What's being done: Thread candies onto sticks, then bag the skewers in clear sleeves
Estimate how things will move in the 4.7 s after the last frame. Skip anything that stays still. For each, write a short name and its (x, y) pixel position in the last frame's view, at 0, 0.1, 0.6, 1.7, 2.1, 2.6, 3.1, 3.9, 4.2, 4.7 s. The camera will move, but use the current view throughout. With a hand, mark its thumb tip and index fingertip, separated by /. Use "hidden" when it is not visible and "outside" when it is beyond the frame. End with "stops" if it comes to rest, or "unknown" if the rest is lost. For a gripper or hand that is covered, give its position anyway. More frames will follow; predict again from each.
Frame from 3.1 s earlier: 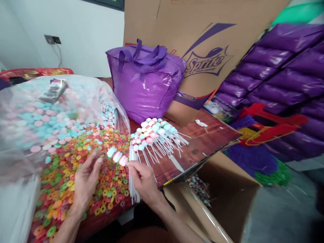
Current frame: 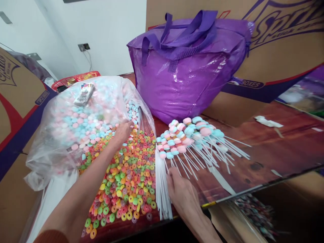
pale blue and white marshmallow: hidden hidden hidden (145, 169) (127, 169) (141, 175) (149, 181) (150, 184) (145, 185) (144, 185)
left hand: (130, 127)/(134, 127) (128, 126)/(131, 125) (127, 128)/(130, 128) (141, 169)/(140, 168) (126, 172)/(125, 171) (140, 180)/(140, 176) (149, 179)/(146, 170) (155, 188)/(150, 176) (149, 187)/(146, 178) (149, 189)/(144, 177)
right hand: (170, 178)/(169, 177) (171, 177)/(171, 178) (159, 179)/(162, 180) (146, 180)/(146, 181) (147, 193)/(147, 191) (140, 178)/(140, 176) (148, 182)/(148, 185) (161, 189)/(163, 195) (198, 197)/(194, 202) (204, 202)/(198, 204)

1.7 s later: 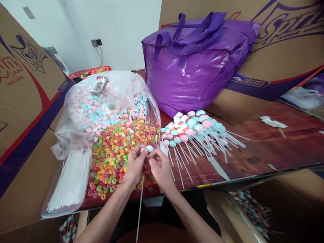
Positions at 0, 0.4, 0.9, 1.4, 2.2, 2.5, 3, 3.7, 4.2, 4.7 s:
white skewer stick: hidden hidden hidden hidden hidden hidden hidden hidden (155, 149) (141, 157)
pale blue and white marshmallow: (150, 148) (135, 145) (147, 150) (153, 156) (153, 158) (150, 159) (148, 161) (142, 156) (134, 145) (132, 144)
left hand: (147, 147)/(146, 147) (134, 147)/(133, 147) (146, 153)/(145, 151) (153, 153)/(151, 148) (158, 161)/(154, 153) (153, 161)/(150, 155) (153, 163)/(149, 155) (144, 158)/(142, 151) (136, 147)/(133, 142) (134, 146)/(131, 141)
right hand: (150, 157)/(151, 157) (151, 166)/(150, 165) (145, 153)/(145, 153) (153, 156)/(152, 159) (163, 163)/(165, 168) (194, 171)/(191, 176) (199, 175)/(193, 177) (161, 152)/(157, 150) (156, 158)/(154, 158) (147, 165)/(140, 168)

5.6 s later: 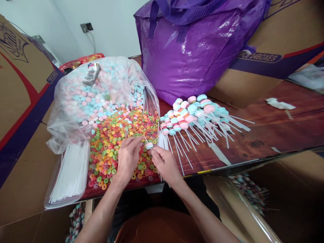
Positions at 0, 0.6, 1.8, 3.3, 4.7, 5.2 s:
white skewer stick: (151, 148) (154, 150) (142, 152) (145, 149) stops
pale blue and white marshmallow: (149, 146) (153, 147) (140, 148) (144, 147) stops
small red candy ring: hidden hidden (135, 142) (143, 144) stops
left hand: (141, 144)/(146, 139) (143, 138)/(145, 141) (134, 137)/(135, 136) (127, 122)/(131, 120) (133, 118)/(135, 119) (139, 114)/(141, 114)
right hand: (151, 151)/(151, 159) (154, 152)/(155, 162) (145, 154)/(142, 160) (147, 150)/(148, 159) stops

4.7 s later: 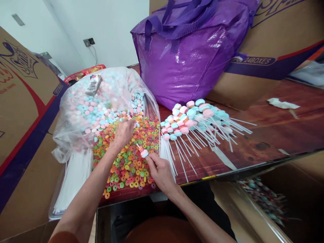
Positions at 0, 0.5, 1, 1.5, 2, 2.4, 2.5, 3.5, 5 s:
white skewer stick: (146, 156) (146, 155) (145, 155) (160, 149) (156, 148) (153, 149) (153, 149) (140, 158) (149, 157)
pale blue and white marshmallow: (145, 154) (145, 153) (144, 153) (159, 144) (153, 140) (150, 142) (150, 142) (138, 155) (146, 153)
blue and white marshmallow: hidden hidden hidden (145, 132) (149, 151) (147, 152) (147, 152) (128, 144) (143, 146)
small red candy ring: (143, 151) (143, 151) (143, 151) (159, 141) (152, 138) (148, 140) (148, 139) (136, 152) (145, 150)
left hand: (133, 125)/(136, 125) (139, 120)/(141, 121) (140, 127)/(145, 126) (145, 131)/(143, 128) (149, 147)/(148, 144) (145, 150)/(146, 147) (145, 150)/(147, 147) (129, 146)/(128, 141) (133, 137)/(135, 139)
right hand: (148, 157)/(147, 165) (148, 157)/(148, 165) (148, 157)/(147, 165) (156, 150)/(156, 156) (149, 153)/(150, 152) (148, 155)/(147, 154) (148, 154)/(149, 156) (145, 162)/(141, 166) (150, 157)/(151, 166)

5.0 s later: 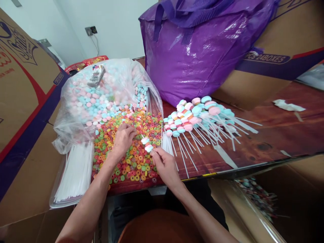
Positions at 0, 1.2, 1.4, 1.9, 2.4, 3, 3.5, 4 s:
white skewer stick: (151, 151) (149, 151) (146, 153) (145, 152) (143, 155) (143, 155) (147, 152) (146, 152)
pale blue and white marshmallow: (149, 148) (148, 148) (144, 150) (143, 149) (141, 152) (141, 152) (146, 149) (144, 150)
blue and white marshmallow: (145, 140) (144, 140) (139, 142) (139, 142) (135, 145) (137, 146) (143, 143) (141, 144)
small red candy ring: (147, 144) (146, 145) (142, 147) (141, 146) (139, 149) hidden hidden hidden
left hand: (135, 131)/(137, 133) (129, 136)/(131, 136) (133, 135)/(131, 133) (136, 140)/(138, 136) (130, 137)/(130, 134) (133, 141)/(131, 136) (135, 127)/(138, 127) (126, 117)/(130, 117)
right hand: (152, 151)/(153, 160) (151, 152)/(152, 161) (148, 154)/(147, 161) (147, 154)/(146, 160) (145, 156)/(143, 162) (145, 156)/(144, 162) (149, 153)/(149, 162) (148, 153)/(148, 161)

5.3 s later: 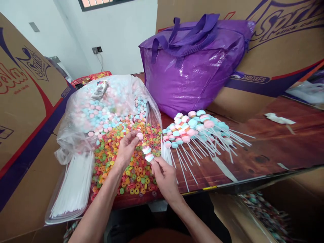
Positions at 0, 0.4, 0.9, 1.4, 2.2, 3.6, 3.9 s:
pink and white marshmallow: (140, 136) (137, 141) (137, 143) (142, 147) (143, 146) hidden hidden
left hand: (141, 137)/(140, 134) (139, 142)/(138, 139) (137, 143)/(138, 140) (140, 149)/(145, 144) (144, 150)/(143, 143) (145, 150)/(147, 145) (144, 152)/(145, 145)
right hand: (153, 161)/(153, 170) (150, 162)/(150, 171) (149, 163)/(148, 171) (150, 164)/(150, 172) (157, 164)/(151, 166) (163, 170)/(159, 162) (164, 170)/(161, 162)

